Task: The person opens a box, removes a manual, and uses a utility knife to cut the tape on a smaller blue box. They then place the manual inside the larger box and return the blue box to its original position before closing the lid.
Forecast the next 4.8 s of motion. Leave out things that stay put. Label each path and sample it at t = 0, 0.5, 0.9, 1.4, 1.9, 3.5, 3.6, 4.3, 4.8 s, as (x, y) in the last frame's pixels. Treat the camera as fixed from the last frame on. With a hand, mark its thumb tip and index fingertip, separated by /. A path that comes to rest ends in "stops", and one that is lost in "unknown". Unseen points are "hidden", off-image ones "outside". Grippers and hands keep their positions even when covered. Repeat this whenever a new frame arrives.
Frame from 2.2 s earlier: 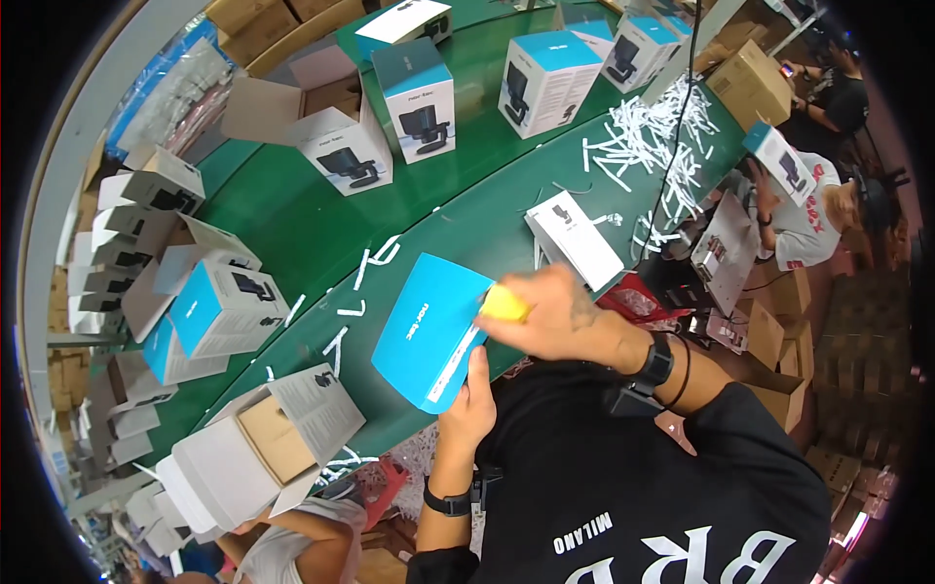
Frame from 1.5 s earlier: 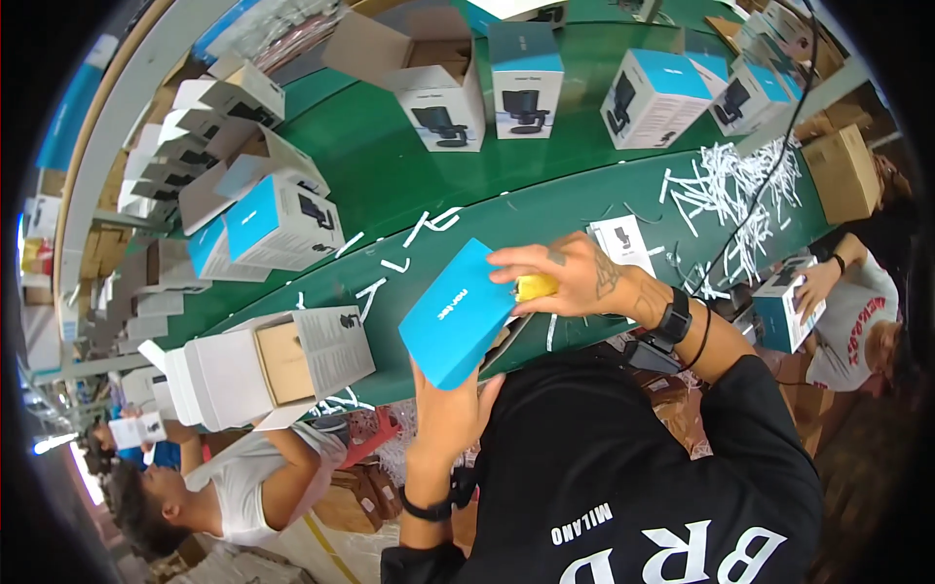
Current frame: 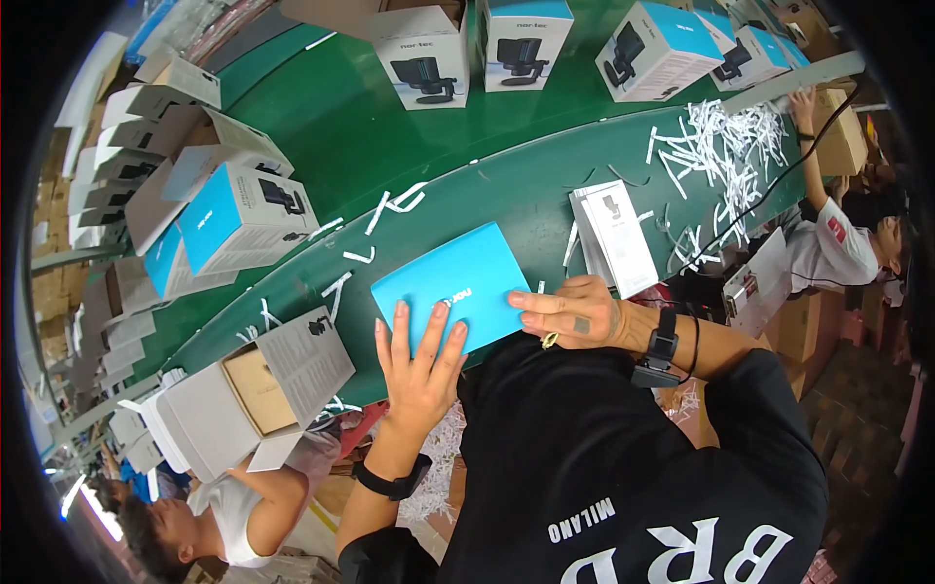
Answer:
yellow utility knife: (549, 339) (544, 342) (553, 346) (552, 346) (552, 342) (639, 234) (585, 244) (578, 441) (586, 273)
blue and white product box: (450, 289) (449, 286) (494, 263) (509, 281) (480, 295) (393, 35) stops
blue and white product box: (424, 55) (424, 55) (424, 55) (424, 55) (424, 55) (494, 259) (487, 274) (491, 331) (497, 284)
white folded paper manual: (617, 237) (617, 237) (617, 237) (617, 237) (617, 237) (555, 217) (518, 234) (423, 395) hidden
left hand: (458, 356)/(464, 322) (459, 355)/(467, 331) (500, 329)/(505, 256) (474, 220)/(464, 199) (471, 355)/(459, 283) (452, 331)/(469, 339) (452, 354)/(471, 362) (407, 403)/(425, 403) (575, 345)/(535, 279)
right hand: (530, 322)/(526, 315) (523, 334)/(524, 330) (525, 334)/(538, 321) (527, 328)/(538, 317) (524, 334)/(535, 321) (607, 236)/(647, 240) (541, 238)/(588, 238) (529, 440)/(526, 384) (560, 299)/(573, 244)

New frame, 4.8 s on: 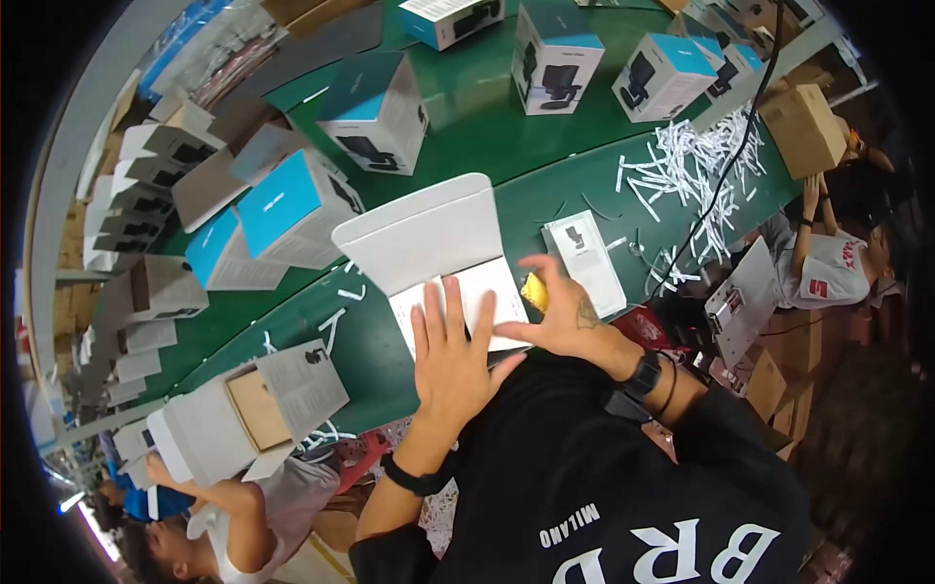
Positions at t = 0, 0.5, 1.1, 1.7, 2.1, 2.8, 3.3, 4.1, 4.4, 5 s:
yellow utility knife: (535, 292) (542, 284) (516, 299) (442, 320) (433, 322) (457, 202) (511, 348) (571, 346) (481, 336) (500, 375)
blue and white product box: (456, 299) (464, 295) (460, 295) (462, 306) (464, 294) (449, 315) (437, 330) (415, 315) (409, 320) (425, 324)
left hand: (521, 349)/(485, 296) (517, 353)/(486, 306) (517, 349)/(477, 313) (493, 369)/(498, 348) (495, 366)/(505, 352) (485, 372)/(479, 347) (447, 355)/(437, 319) (422, 352)/(411, 320) (398, 416)/(401, 374) (419, 397)/(415, 362)
right hand: (512, 312)/(525, 269) (549, 292)/(528, 271) (514, 305)/(524, 285) (445, 328)/(445, 305) (430, 340)/(435, 310) (438, 214)/(441, 188) (501, 351)/(514, 350) (526, 399)/(535, 329) (467, 347)/(457, 319) (477, 370)/(469, 341)

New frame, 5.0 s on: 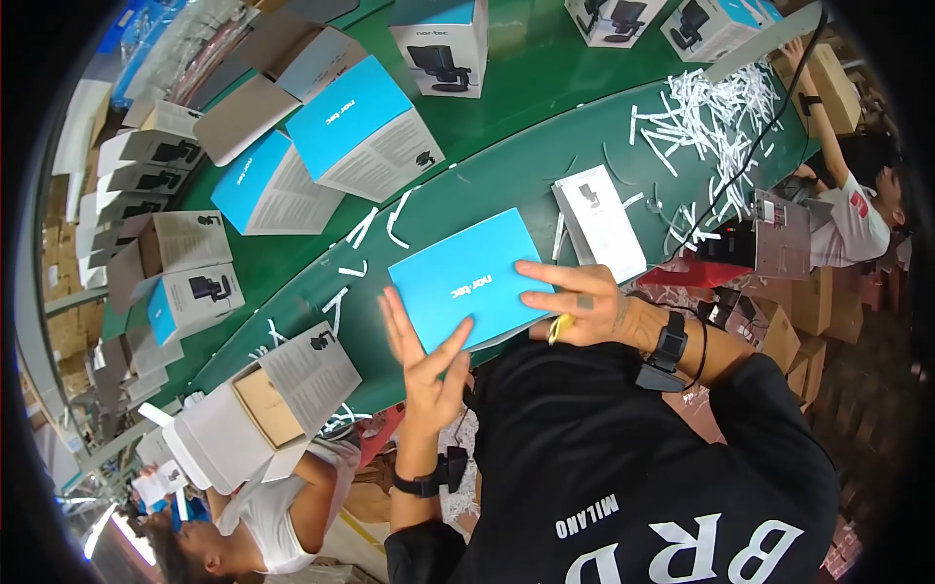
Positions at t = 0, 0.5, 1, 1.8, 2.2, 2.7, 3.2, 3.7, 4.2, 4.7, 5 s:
yellow utility knife: (560, 328) (534, 328) (380, 39) (376, 361) (617, 236) (617, 222) (457, 365) (487, 455) (413, 497) (346, 417) (358, 451)
blue and white product box: (470, 280) (466, 268) (204, 264) (213, 223) stops
blue and white product box: (289, 73) (289, 73) (289, 73) (507, 214) (429, 319) stops
white folded paper manual: (602, 222) (602, 222) (602, 222) (602, 222) (602, 222) (595, 248) (380, 408) (367, 431) (372, 487) (341, 512) (346, 502)
left hand: (470, 361)/(464, 323) (468, 334)/(488, 252) (199, 278)/(151, 262) (515, 319)/(480, 256) (453, 385)/(431, 353) (376, 398)/(330, 363) (373, 410)/(383, 392) (351, 420)/(357, 403) (400, 463)/(334, 431) (415, 520)/(323, 468) (401, 488)/(329, 451)
right hand: (532, 326)/(526, 295) (518, 313)/(512, 303) (378, 57)/(374, 15) (423, 323)/(414, 326) (590, 245)/(611, 226) (604, 238)/(620, 235) (448, 382)/(444, 364) (463, 449)/(461, 445) (419, 532)/(368, 476) (343, 444)/(334, 395) (355, 472)/(322, 419)

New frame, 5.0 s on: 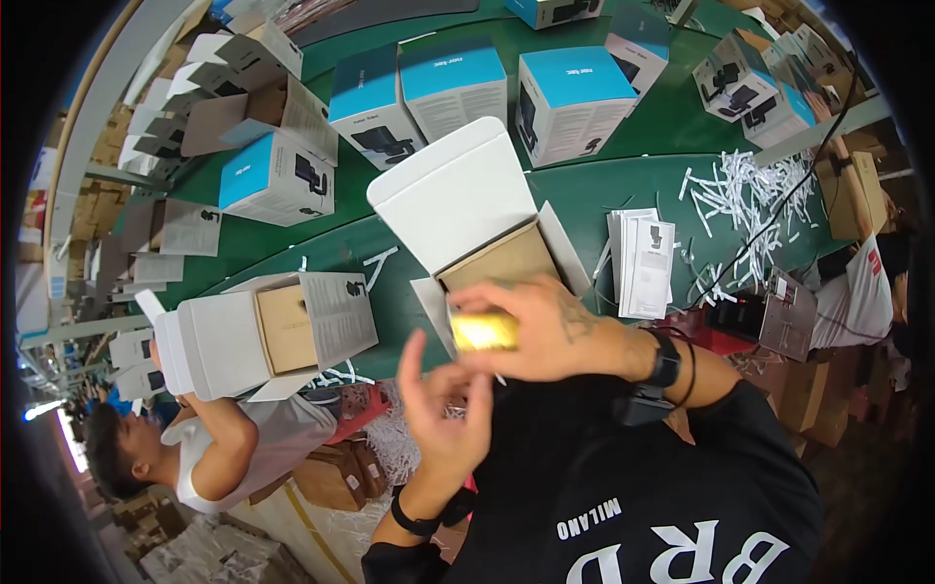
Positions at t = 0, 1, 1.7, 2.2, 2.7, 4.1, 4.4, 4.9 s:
yellow utility knife: (484, 330) (551, 253) (587, 257) (577, 249) (581, 247) (575, 259) (589, 247) (601, 232)
blue and white product box: (494, 263) (498, 283) (510, 281) stops
left hand: (489, 395)/(422, 345) (534, 336)/(509, 282) (551, 333)/(535, 289) (551, 320)/(542, 297) (559, 318)/(553, 298) (554, 333)/(552, 312) (553, 335)/(550, 313) (560, 329)/(555, 308)
right hand: (470, 352)/(456, 292) (531, 277)/(545, 224) (581, 270)/(574, 257) (567, 257)/(574, 259) (571, 249)/(580, 259) (602, 261)/(584, 247) (593, 254)/(589, 240) (598, 239)/(600, 226)

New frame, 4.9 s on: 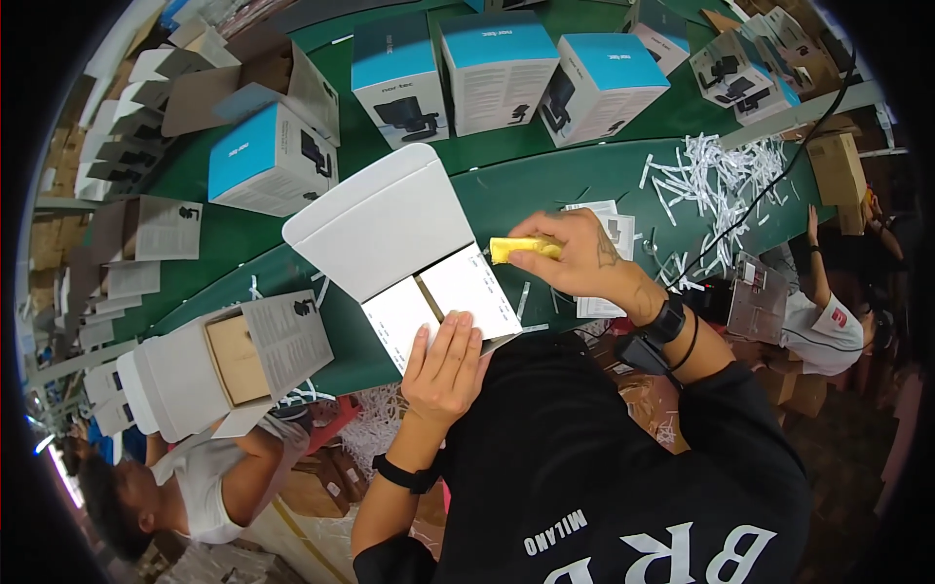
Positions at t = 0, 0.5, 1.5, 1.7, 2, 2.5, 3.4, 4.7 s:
yellow utility knife: (522, 250) (499, 266) (528, 268) (530, 260) (513, 266) (529, 271) (432, 310) (587, 216)
right hand: (517, 259)/(522, 242) (496, 283)/(495, 261) (527, 277)/(528, 260) (532, 267)/(538, 253) (524, 271)/(527, 256) (527, 279)/(527, 262) (432, 320)/(429, 302) (569, 238)/(576, 228)

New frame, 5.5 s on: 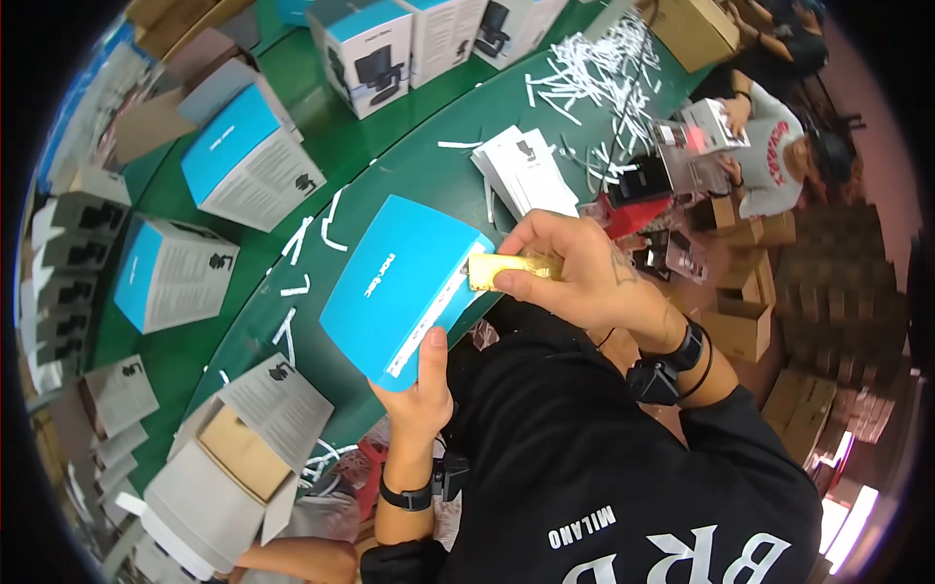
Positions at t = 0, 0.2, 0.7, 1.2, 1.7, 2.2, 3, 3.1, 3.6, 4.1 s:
yellow utility knife: (508, 270) (513, 278) (467, 292) (528, 262) (433, 296) (458, 324) (438, 275) (441, 280) (545, 217) (267, 35)
blue and white product box: (406, 292) (406, 287) (389, 305) (381, 304) (360, 326) (363, 317) (363, 288) (368, 293) (181, 284) (174, 207)
left hand: (438, 328)/(413, 298) (434, 323)/(413, 297) (430, 331)/(411, 304) (419, 339)/(411, 314) (369, 387)/(340, 379) (400, 379)/(365, 349) (391, 343)/(339, 265) (395, 345)/(342, 268) (152, 394)/(131, 341) (127, 271)/(114, 270)
right hand: (507, 284)/(506, 261) (507, 291)/(515, 271) (452, 302)/(470, 269) (534, 314)/(516, 276) (431, 307)/(395, 284) (449, 310)/(420, 312) (425, 299)/(405, 282) (424, 296)/(407, 276) (513, 232)/(506, 199) (279, 38)/(283, 17)

